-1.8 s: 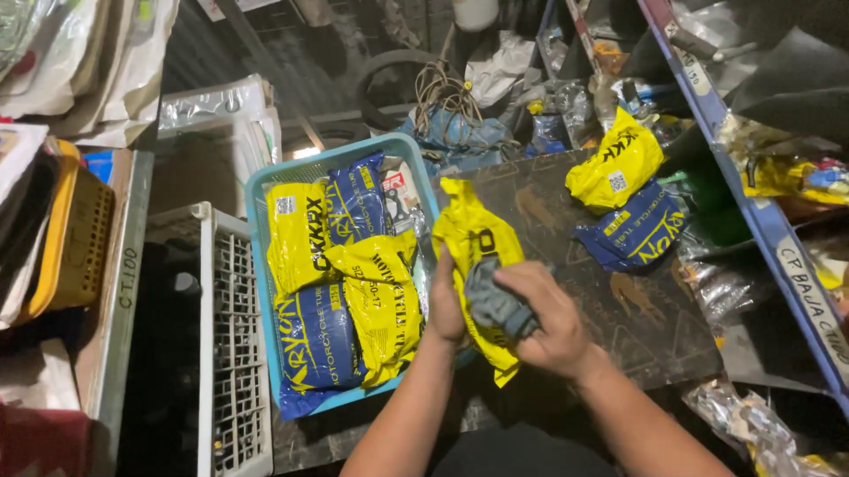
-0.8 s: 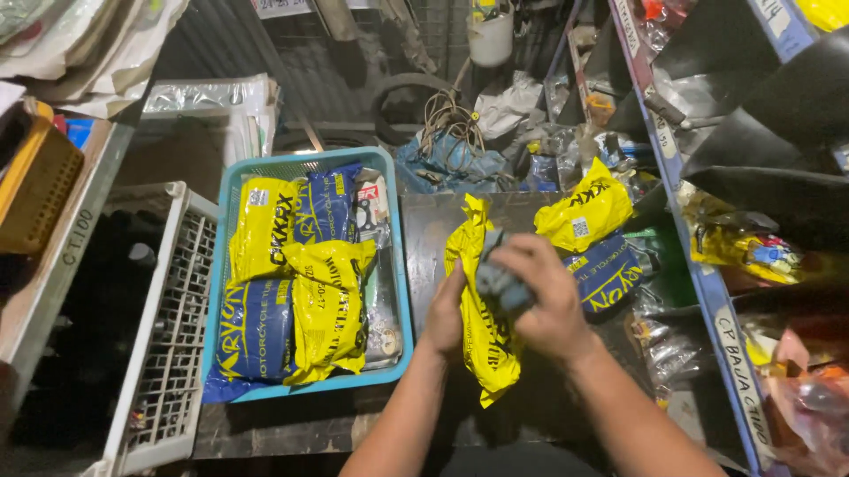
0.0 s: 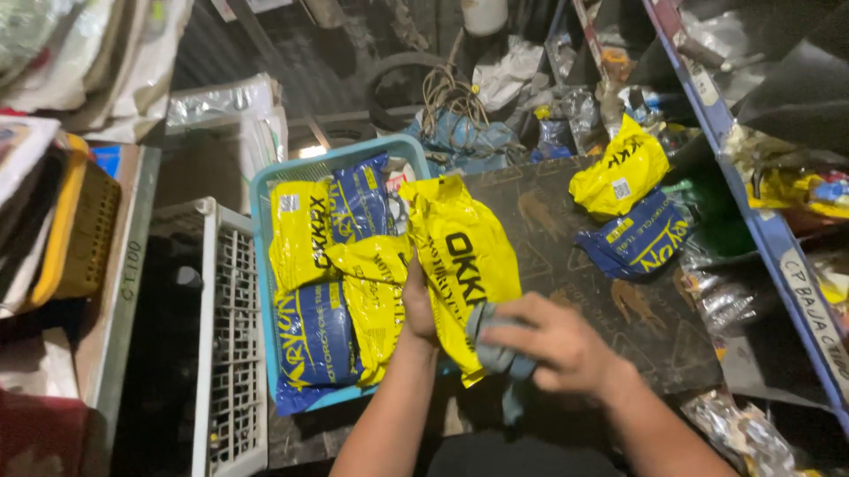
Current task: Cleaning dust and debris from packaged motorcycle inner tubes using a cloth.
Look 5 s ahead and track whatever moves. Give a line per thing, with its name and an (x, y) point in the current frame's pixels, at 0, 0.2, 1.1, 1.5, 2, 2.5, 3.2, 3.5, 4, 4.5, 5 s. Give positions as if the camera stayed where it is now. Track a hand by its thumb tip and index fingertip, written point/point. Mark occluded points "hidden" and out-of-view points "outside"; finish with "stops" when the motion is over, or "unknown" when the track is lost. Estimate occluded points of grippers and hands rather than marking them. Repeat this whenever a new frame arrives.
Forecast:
yellow OKKRX inner tube package: (463, 269) (496, 282) (513, 246) (516, 255) (578, 234) (596, 257) (518, 246) (572, 268) (554, 279) (509, 297) (552, 290)
grey-blue cloth rag: (501, 347) (569, 282) (591, 263) (576, 220) (659, 266) (625, 278) (545, 307) (622, 245) (590, 292) (549, 279) (582, 287)
left hand: (419, 251)/(464, 238) (443, 257)/(477, 245) (512, 259)/(505, 248) (515, 277)/(505, 254) (574, 257)/(535, 214) (562, 258)/(558, 219) (494, 246)/(492, 225) (534, 247)/(566, 243) (528, 248)/(523, 257) (486, 254)/(495, 261) (515, 255)/(554, 267)
right hand: (528, 361)/(488, 333) (556, 298)/(562, 260) (571, 275)/(572, 234) (553, 225)/(564, 200) (634, 265)/(635, 240) (617, 290)/(611, 248) (532, 327)/(528, 287) (592, 245)/(632, 224) (580, 310)/(580, 265) (545, 279)/(561, 252) (578, 283)/(576, 269)

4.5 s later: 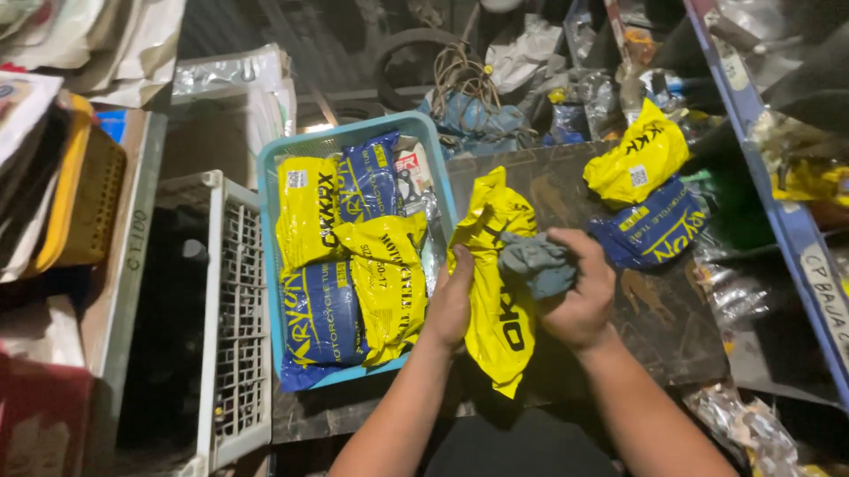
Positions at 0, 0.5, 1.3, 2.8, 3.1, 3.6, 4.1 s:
yellow OKKRX inner tube package: (496, 281) (540, 273) (528, 272) (586, 263) (531, 261) (512, 262) (601, 267)
grey-blue cloth rag: (537, 262) (571, 271) (549, 288) (630, 329) (555, 308) (559, 263) (647, 234)
left hand: (472, 236)/(484, 245) (502, 237)/(543, 251) (508, 224)/(527, 228) (558, 222)/(579, 240) (492, 225)/(521, 232) (474, 229)/(510, 243) (562, 233)/(595, 238)
right hand: (532, 262)/(550, 235) (567, 267)/(565, 253) (539, 294)/(534, 265) (622, 328)/(609, 316) (551, 311)/(541, 289) (563, 267)/(543, 246) (630, 245)/(635, 208)

